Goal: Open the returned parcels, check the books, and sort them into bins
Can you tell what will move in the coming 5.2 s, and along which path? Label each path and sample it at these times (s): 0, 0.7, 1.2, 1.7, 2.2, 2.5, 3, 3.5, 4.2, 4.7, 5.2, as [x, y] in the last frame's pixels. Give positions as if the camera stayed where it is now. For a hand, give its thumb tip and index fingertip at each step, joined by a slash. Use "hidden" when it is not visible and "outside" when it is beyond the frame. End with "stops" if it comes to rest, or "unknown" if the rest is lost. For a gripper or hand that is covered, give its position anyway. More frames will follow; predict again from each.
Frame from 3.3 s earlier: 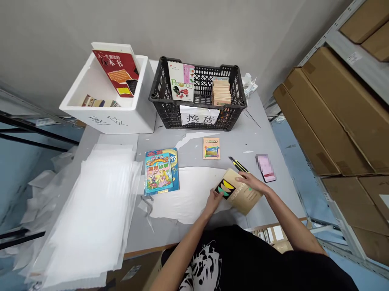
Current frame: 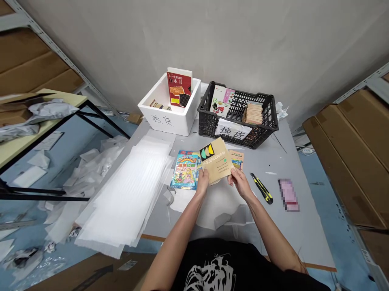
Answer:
tan book with green and yellow cover design: [216, 160] [209, 163] [219, 175] [212, 183] [182, 167] [186, 170] stops
stack of blue children's books: [186, 170] [186, 170] [186, 170] [186, 170] [186, 170] [186, 170] [186, 170] [186, 170] [186, 170] [200, 163] [200, 161]
left hand: [208, 166]/[210, 167] [203, 170]/[200, 166] [214, 179]/[211, 170] [201, 180]/[204, 177] [189, 180]/[190, 169] [177, 171]/[178, 165] [178, 172]/[176, 167] [178, 168]/[178, 165] [178, 172]/[177, 169] [180, 169]/[176, 169] [182, 162]/[180, 160]
right hand: [231, 169]/[229, 175] [227, 175]/[228, 178] [227, 170]/[226, 166] [220, 174]/[217, 169] [186, 166]/[189, 163] [192, 168]/[196, 167] [189, 171]/[197, 169] [191, 171]/[197, 169] [189, 172]/[195, 169] [193, 171]/[201, 172] [191, 166]/[198, 168]

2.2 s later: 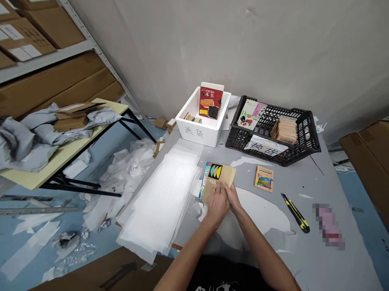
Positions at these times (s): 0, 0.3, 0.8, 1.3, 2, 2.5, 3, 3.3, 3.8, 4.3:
tan book with green and yellow cover design: [218, 181] [216, 182] [214, 183] [215, 183] [214, 184] [214, 185] [215, 183] [211, 166] [220, 155] [231, 159]
stack of blue children's books: [204, 178] [204, 178] [204, 178] [204, 178] [204, 178] [225, 173] [226, 172] [228, 154] [241, 148] [254, 156]
left hand: [225, 195]/[225, 184] [208, 182]/[209, 176] [207, 182]/[205, 177] [207, 178]/[207, 175] [207, 182]/[205, 179] [208, 179]/[204, 179] [215, 175]/[211, 172] [206, 157]/[205, 153] [200, 134]/[203, 124] [197, 134]/[197, 133]
right hand: [223, 181]/[222, 177] [222, 181]/[225, 179] [217, 183]/[224, 181] [219, 182]/[224, 181] [218, 184]/[222, 180] [221, 183]/[228, 184] [222, 179]/[227, 180] [226, 157]/[227, 153] [235, 146]/[241, 144] [246, 152]/[250, 150]

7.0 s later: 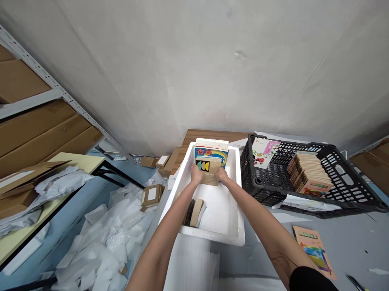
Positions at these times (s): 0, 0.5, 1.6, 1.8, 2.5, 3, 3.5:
tan book with green and yellow cover design: [208, 171] [205, 171] [206, 156] stops
small orange book: [314, 251] [314, 251] [314, 251] [314, 251] [314, 251] [309, 242] [345, 258]
white foam box: [205, 197] [205, 197] [204, 184] [204, 173] [209, 163] stops
left hand: [200, 171]/[198, 164] [198, 171]/[194, 161] [194, 216]/[194, 212] [197, 198]/[196, 194] [237, 227]/[234, 211] [304, 239]/[296, 232] [338, 253]/[331, 252]
right hand: [212, 175]/[213, 170] [210, 175]/[210, 173] [232, 225]/[229, 222] [229, 204]/[227, 200] [294, 268]/[288, 249] [319, 252]/[318, 247] [349, 253]/[336, 246]

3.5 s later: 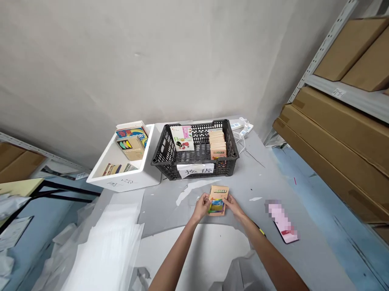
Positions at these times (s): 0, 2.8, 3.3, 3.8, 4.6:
small orange book: [218, 200] [219, 154] [219, 154] [219, 154] hidden
right hand: [219, 196]/[220, 195] [214, 151]/[217, 135] [219, 140]/[219, 137] [244, 225]/[242, 235] outside

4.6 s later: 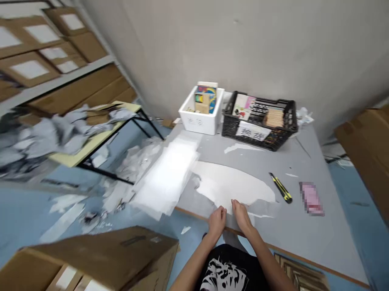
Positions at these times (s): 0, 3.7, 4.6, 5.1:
taped cardboard parcel with white label: hidden outside [231, 179] [242, 182]
right hand: [232, 201]/[230, 207] outside [242, 187]/[247, 181] [254, 185]/[257, 180]

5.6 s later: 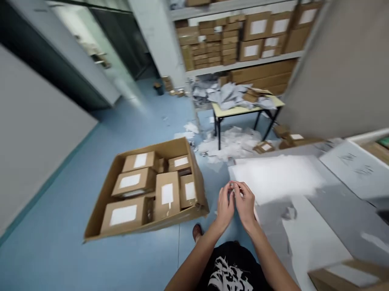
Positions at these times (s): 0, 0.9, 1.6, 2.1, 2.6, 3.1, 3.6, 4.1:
taped cardboard parcel with white label: [349, 276] [349, 276] [349, 276] [349, 276] [349, 276] outside outside outside
taped cardboard parcel with two white labels: [126, 216] [127, 218] [119, 181] [269, 223] [320, 226] [348, 248] outside outside
left hand: [232, 193]/[232, 183] [109, 213]/[108, 218] [86, 193]/[99, 187] [223, 221]/[229, 203] [284, 258]/[282, 239] [312, 229]/[309, 214] [333, 254]/[328, 232] [295, 235]/[292, 222]

